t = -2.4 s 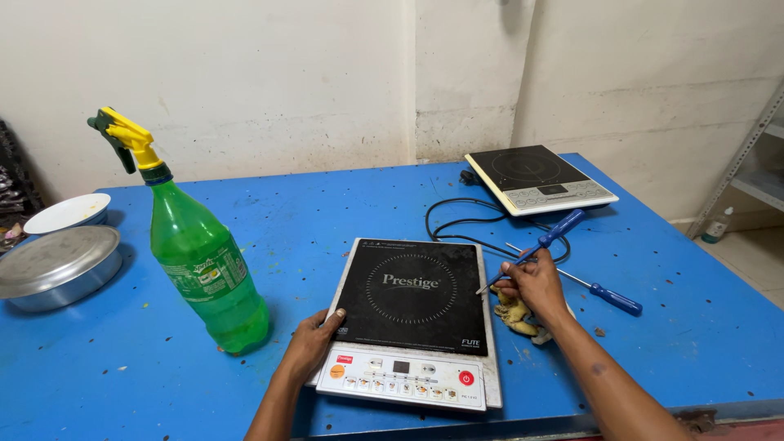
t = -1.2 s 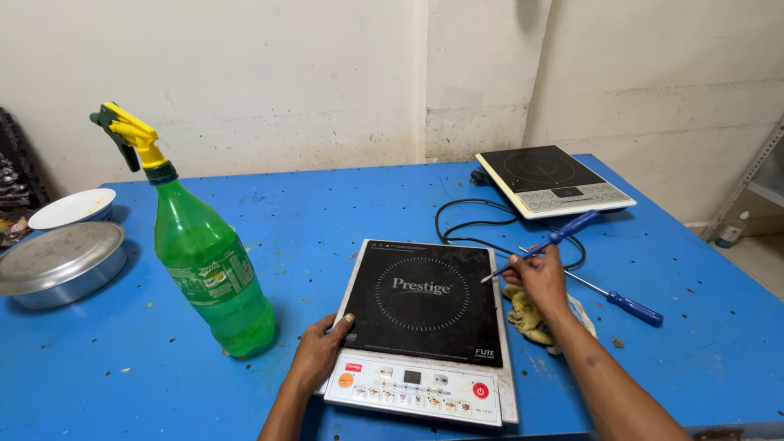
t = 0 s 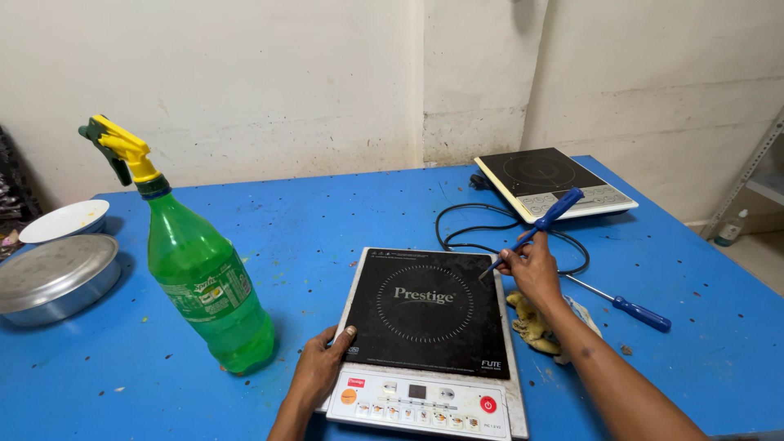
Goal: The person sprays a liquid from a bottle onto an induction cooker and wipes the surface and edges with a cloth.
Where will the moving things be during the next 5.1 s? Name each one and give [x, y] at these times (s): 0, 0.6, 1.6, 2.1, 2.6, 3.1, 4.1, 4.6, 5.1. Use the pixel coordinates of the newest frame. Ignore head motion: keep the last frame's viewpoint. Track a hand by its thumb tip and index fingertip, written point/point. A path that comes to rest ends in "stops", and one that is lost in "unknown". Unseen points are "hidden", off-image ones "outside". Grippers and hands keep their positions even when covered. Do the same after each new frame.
blue screwdriver with dark insulated shaft: [534, 230] [519, 240] [542, 230] [536, 236] [537, 230] [541, 230] [529, 233] [537, 225] [516, 234]
right hand: [506, 249]/[521, 238] [495, 251]/[510, 245] [513, 249]/[526, 239] [513, 251]/[526, 241] [512, 249]/[525, 238] [512, 249]/[526, 241] [506, 250]/[519, 241] [507, 249]/[520, 236] [490, 251]/[503, 242]

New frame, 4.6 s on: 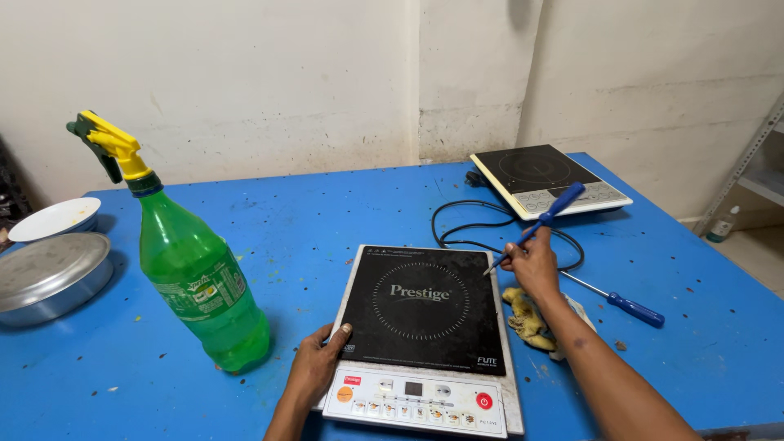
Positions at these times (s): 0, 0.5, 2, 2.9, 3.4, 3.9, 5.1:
yellow and blue cloth: [532, 322] [532, 322] [532, 322] [535, 325] [454, 251] [439, 355] [391, 379]
blue screwdriver with dark insulated shaft: [537, 225] [516, 234] [550, 229] [551, 281] stops
black and white Prestige induction cooker: [418, 333] [420, 333] [423, 335] [430, 338] [432, 338] [434, 342] [437, 336]
left hand: [349, 328]/[351, 332] [349, 327]/[352, 330] [352, 328]/[355, 330] [366, 324]/[354, 336] [375, 321]/[353, 320] [374, 324]/[343, 313] [347, 330]/[347, 326]
right hand: [506, 249]/[519, 236] [489, 251]/[502, 242] [558, 259]/[559, 249] [521, 308]/[520, 269] [455, 258]/[446, 246] [424, 368]/[422, 339] [417, 373]/[404, 345]

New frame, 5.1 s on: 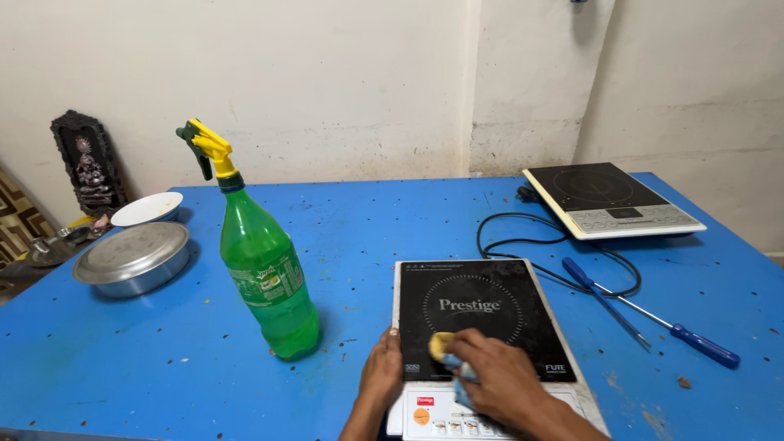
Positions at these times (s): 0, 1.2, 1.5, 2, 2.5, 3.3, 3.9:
yellow and blue cloth: [452, 358] [441, 362] [407, 286] [446, 352] [417, 320] [472, 372] [408, 304]
right hand: [458, 376]/[447, 348] [446, 376]/[434, 354] [412, 292]/[406, 278] [451, 361]/[442, 347] [425, 328]/[418, 315] [479, 379]/[463, 364] [413, 309]/[405, 295]

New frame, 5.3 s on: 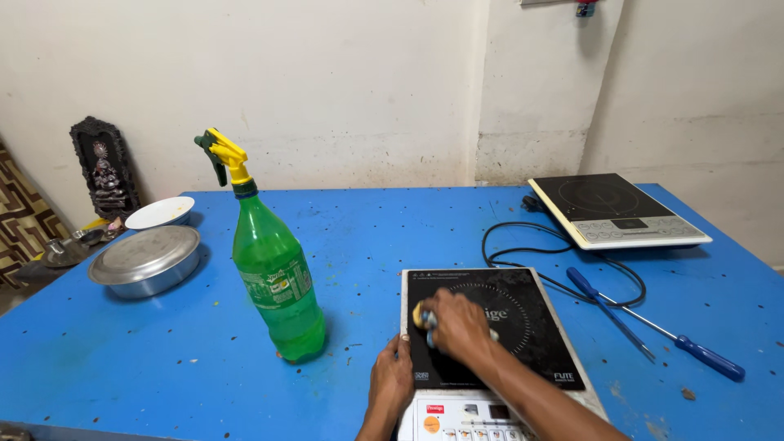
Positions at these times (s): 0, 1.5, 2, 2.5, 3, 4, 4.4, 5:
yellow and blue cloth: [425, 317] [401, 314] [450, 373] [446, 274] [474, 362] [472, 374] [447, 284] [473, 376]
left hand: [404, 335]/[402, 335] [418, 339]/[407, 341] [418, 340]/[409, 345] [416, 338]/[410, 345] [418, 341]/[413, 352] [418, 339]/[407, 344] [420, 340]/[412, 347] [418, 342]/[405, 348]
right hand: [438, 331]/[425, 313] [414, 326]/[402, 310] [456, 381]/[444, 362] [448, 281]/[445, 268] [492, 379]/[472, 356] [483, 390]/[468, 366] [453, 294]/[450, 277] [491, 397]/[467, 370]

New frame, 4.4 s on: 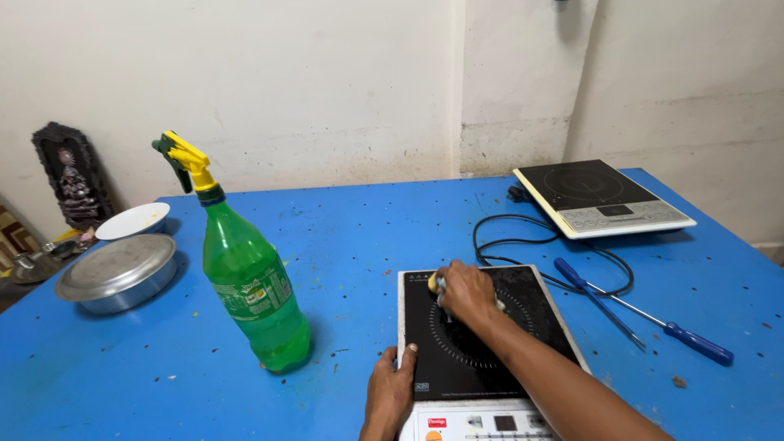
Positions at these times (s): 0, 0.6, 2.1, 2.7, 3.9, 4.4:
yellow and blue cloth: [437, 284] [468, 382] [412, 272] [414, 386] [491, 400] [478, 387]
left hand: [412, 346]/[404, 352] [410, 348]/[397, 353] [395, 346]/[399, 351] [383, 347]/[401, 364] [406, 340]/[405, 350] [402, 336]/[403, 345]
right hand: [444, 294]/[440, 277] [487, 402]/[461, 376] [421, 276]/[412, 261] [421, 401]/[410, 383] [489, 415]/[490, 392] [486, 401]/[475, 379]

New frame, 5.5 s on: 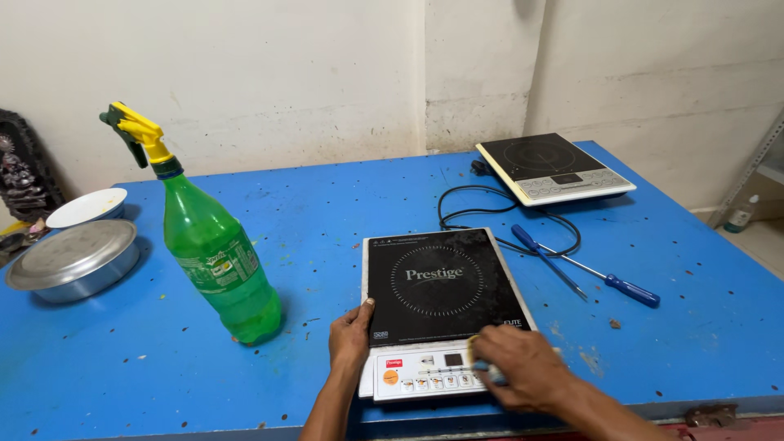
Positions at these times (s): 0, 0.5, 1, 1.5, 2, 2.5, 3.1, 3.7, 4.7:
green spray bottle with yellow trigger: [209, 250] [209, 250] [209, 250] [209, 250] [214, 256] [251, 250] [267, 262] [283, 344] [262, 325]
yellow and blue cloth: [483, 361] [376, 383] [537, 354] [516, 328] [500, 325] [508, 327] [510, 322] [533, 323] [558, 328]
left hand: [371, 300]/[375, 311] [373, 298]/[375, 311] [378, 297]/[377, 309] [375, 301]/[354, 289] [182, 152]/[113, 140] [258, 155]/[233, 144] [259, 144]/[263, 135] [404, 310]/[386, 306] [390, 291]/[372, 285]
right hand: [484, 371]/[482, 360] [385, 405]/[381, 382] [534, 364]/[531, 347] [507, 337]/[510, 321] [494, 331]/[498, 315] [495, 325]/[501, 313] [499, 316]/[503, 306] [517, 308]/[520, 304] [544, 309]/[544, 305]

